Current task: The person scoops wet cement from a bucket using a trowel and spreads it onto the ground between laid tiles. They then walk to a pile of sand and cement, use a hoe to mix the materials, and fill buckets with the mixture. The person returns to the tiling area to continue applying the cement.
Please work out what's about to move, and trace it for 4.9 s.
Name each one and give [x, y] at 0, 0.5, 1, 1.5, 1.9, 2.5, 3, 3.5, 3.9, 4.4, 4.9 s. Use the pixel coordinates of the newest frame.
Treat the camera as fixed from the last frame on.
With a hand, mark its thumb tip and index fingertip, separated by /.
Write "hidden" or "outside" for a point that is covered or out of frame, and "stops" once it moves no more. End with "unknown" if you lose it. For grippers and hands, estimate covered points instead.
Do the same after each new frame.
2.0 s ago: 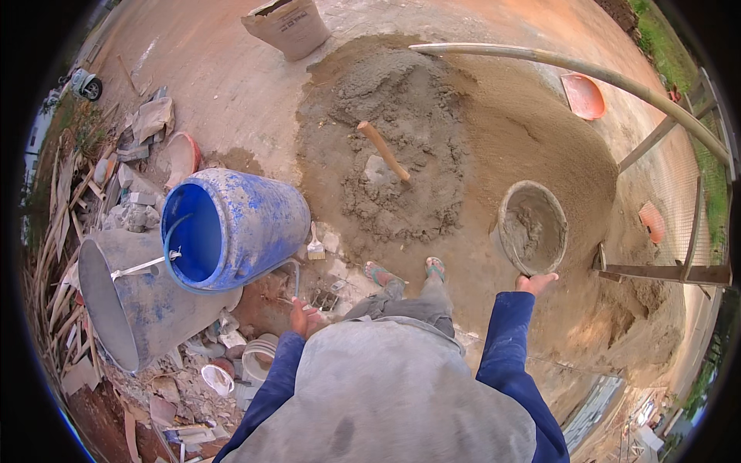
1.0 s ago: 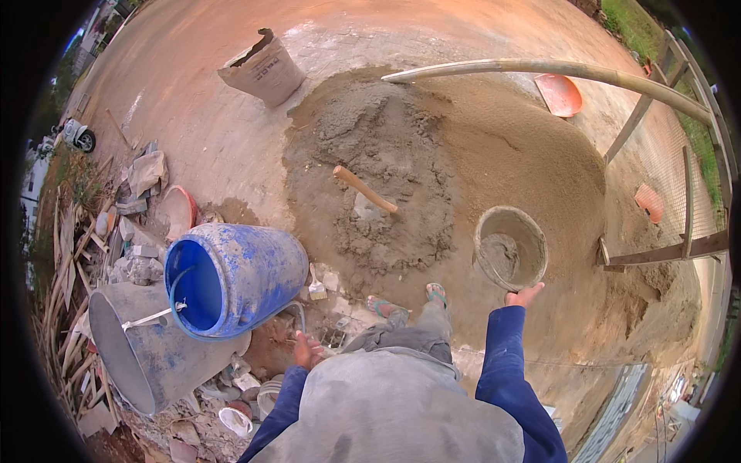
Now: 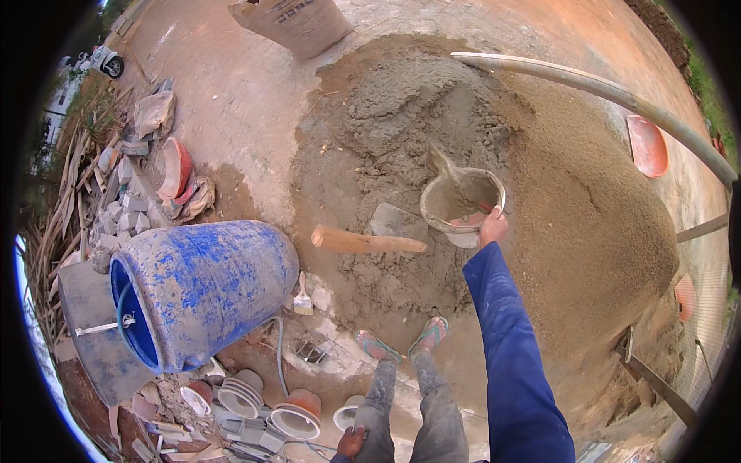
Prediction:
cement-stained bucket with red bottom: [462, 205] [498, 292] [493, 249] [515, 333] [506, 350] stops
wooden-handled hoe: [376, 242] [376, 242] [376, 242] [376, 242] [402, 248] [369, 243] [397, 263] [473, 202] [419, 220] [407, 278] [437, 136]
left hand: [359, 429]/[344, 427] [383, 430]/[362, 430] [379, 430]/[359, 431] [368, 385]/[360, 371] [346, 261]/[349, 234] [300, 258]/[294, 238] [316, 334]/[309, 321] [419, 230]/[416, 226] [352, 301]/[346, 298] [332, 366]/[330, 359] [385, 216]/[380, 216]
right hand: [497, 210]/[490, 219] [529, 280]/[524, 285] [478, 226]/[485, 233] [525, 352]/[518, 353] [491, 375]/[485, 374] [425, 309]/[407, 312] [409, 232]/[410, 242] [477, 181]/[487, 189] [403, 224]/[420, 228] [380, 275]/[389, 279] [417, 131]/[424, 136]

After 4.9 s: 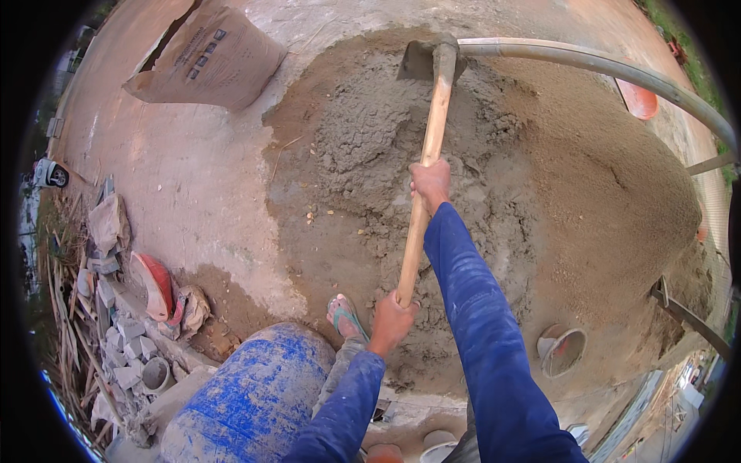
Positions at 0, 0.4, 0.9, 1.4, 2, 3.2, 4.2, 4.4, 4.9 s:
wooden-handled hoe: [430, 162] [443, 249] [485, 285] [459, 329] [401, 237] [340, 151] [474, 312] [418, 240] [388, 257]
left hand: [415, 303]/[407, 302] [430, 384]/[422, 380] [431, 415]/[424, 412] [422, 450]/[416, 447] [441, 364]/[436, 363] [370, 266]/[368, 261] [453, 448]/[448, 443] [419, 391]/[408, 388] [429, 393]/[417, 388]
right hand: [411, 174]/[420, 176] [425, 266]/[433, 264] [457, 312]/[468, 311] [432, 360]/[443, 358] [384, 233]/[400, 224] [301, 145]/[317, 137] [440, 354]/[451, 351] [383, 262]/[392, 264] [367, 265]/[377, 267]

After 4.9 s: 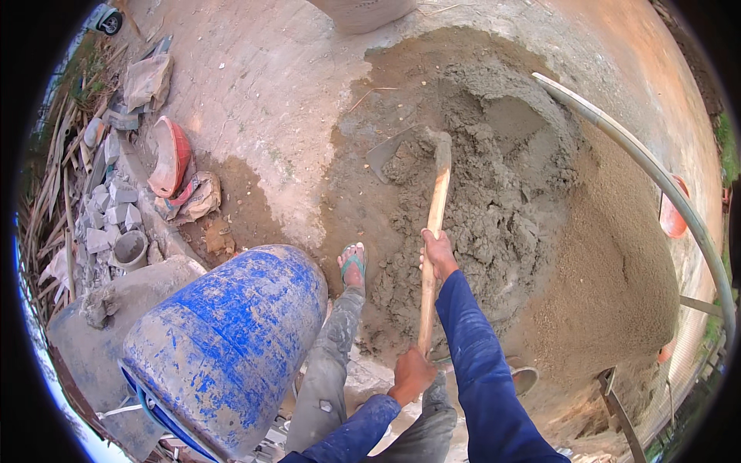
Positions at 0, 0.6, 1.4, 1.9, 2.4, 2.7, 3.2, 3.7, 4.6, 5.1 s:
wooden-handled hoe: [434, 231] [472, 294] [455, 305] [495, 218] [459, 329] [482, 238] [463, 272] [524, 274] [485, 343] [507, 302]
left hand: [426, 365]/[416, 356] [399, 410]/[394, 404] [401, 423]/[400, 415] [457, 326]/[452, 319] [397, 418]/[397, 410] [400, 350]/[394, 344] [401, 376]/[395, 366] [422, 367]/[418, 358] [378, 417]/[375, 408] [437, 347]/[437, 338]
right hand: [426, 230]/[431, 237] [438, 319]/[445, 320] [432, 324]/[439, 327] [488, 204]/[499, 208] [436, 350]/[443, 351] [468, 248]/[465, 255] [452, 269]/[452, 277] [509, 283]/[506, 288] [464, 359]/[463, 362] [511, 284]/[504, 289]

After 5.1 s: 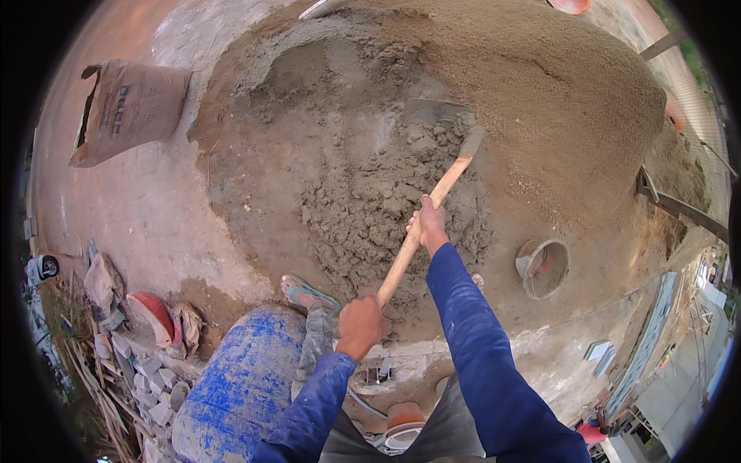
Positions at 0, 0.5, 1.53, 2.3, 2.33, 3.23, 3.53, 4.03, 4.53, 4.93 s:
wooden-handled hoe: [425, 214] [413, 316] [392, 281] [394, 300] [397, 294] [391, 309] [383, 309] [377, 332] [386, 357] [374, 337]
left hand: [374, 313]/[370, 304] [333, 430]/[326, 425] [325, 424]/[311, 423] [333, 426]/[320, 425] [335, 425]/[322, 424] [340, 425]/[326, 421] [332, 412]/[317, 411] [329, 423]/[316, 425] [342, 456]/[332, 454] [387, 461]/[374, 460]
right hand: [423, 193]/[426, 201] [378, 332]/[386, 336] [529, 304]/[515, 311] [520, 308]/[518, 303] [521, 307]/[518, 301] [487, 297]/[487, 294] [380, 259]/[383, 266] [382, 290]/[386, 295] [382, 315]/[389, 319] [368, 261]/[379, 263]

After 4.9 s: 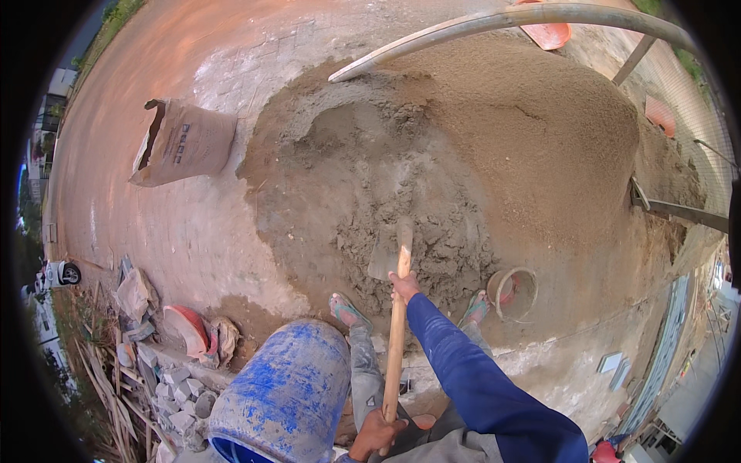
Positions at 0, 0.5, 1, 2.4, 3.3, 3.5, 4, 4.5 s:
wooden-handled hoe: [398, 313] [432, 341] [433, 333] [546, 257] hidden hidden hidden hidden
left hand: [406, 422]/[395, 422] [409, 386]/[400, 384] [425, 328]/[416, 336] [492, 347]/[481, 319] [599, 339]/[592, 334] [604, 322]/[598, 318] [617, 315]/[612, 315] [624, 369]/[622, 365]
right hand: [393, 274]/[402, 276] [479, 342]/[479, 341] [459, 430]/[449, 429] [521, 412]/[517, 410] [470, 437]/[466, 434] [511, 430]/[508, 427] [558, 420]/[555, 416] [566, 436]/[564, 434]

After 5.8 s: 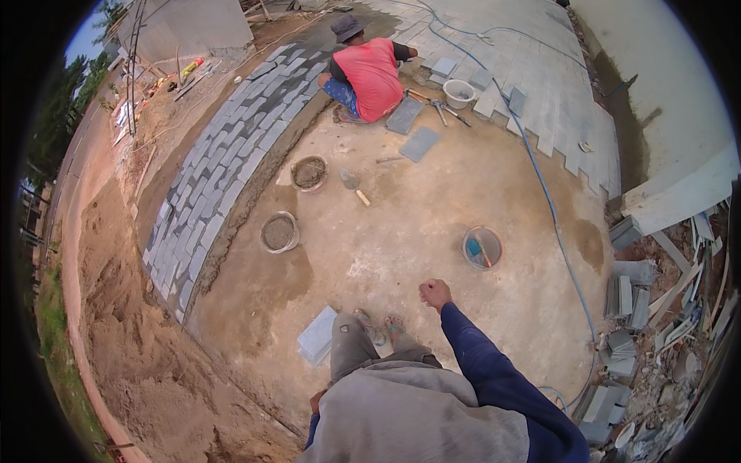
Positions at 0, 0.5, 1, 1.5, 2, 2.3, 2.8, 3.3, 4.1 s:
wooden-handled steel trowel: [355, 189] [355, 189] [355, 189] [361, 183] [373, 202] [332, 219] [269, 245] [220, 268] [195, 311]
white bucket of wet cement: [279, 231] [279, 231] [279, 231] [279, 231] [280, 227] [261, 240] [219, 295] [214, 327] [225, 325]
left hand: [330, 390]/[327, 388] [274, 288]/[278, 291] [259, 257]/[263, 263] [284, 265]/[288, 272] [271, 229]/[274, 234] [255, 236]/[255, 244] [214, 290]/[214, 294] [209, 326]/[211, 329] [220, 346]/[225, 343]
right hand: [422, 287]/[422, 293] [393, 271]/[395, 275] [365, 221]/[367, 223] [376, 200]/[382, 193] [400, 219]/[406, 217] [367, 229]/[374, 226] [295, 242]/[302, 238] [239, 265]/[243, 263] [196, 302]/[194, 299]

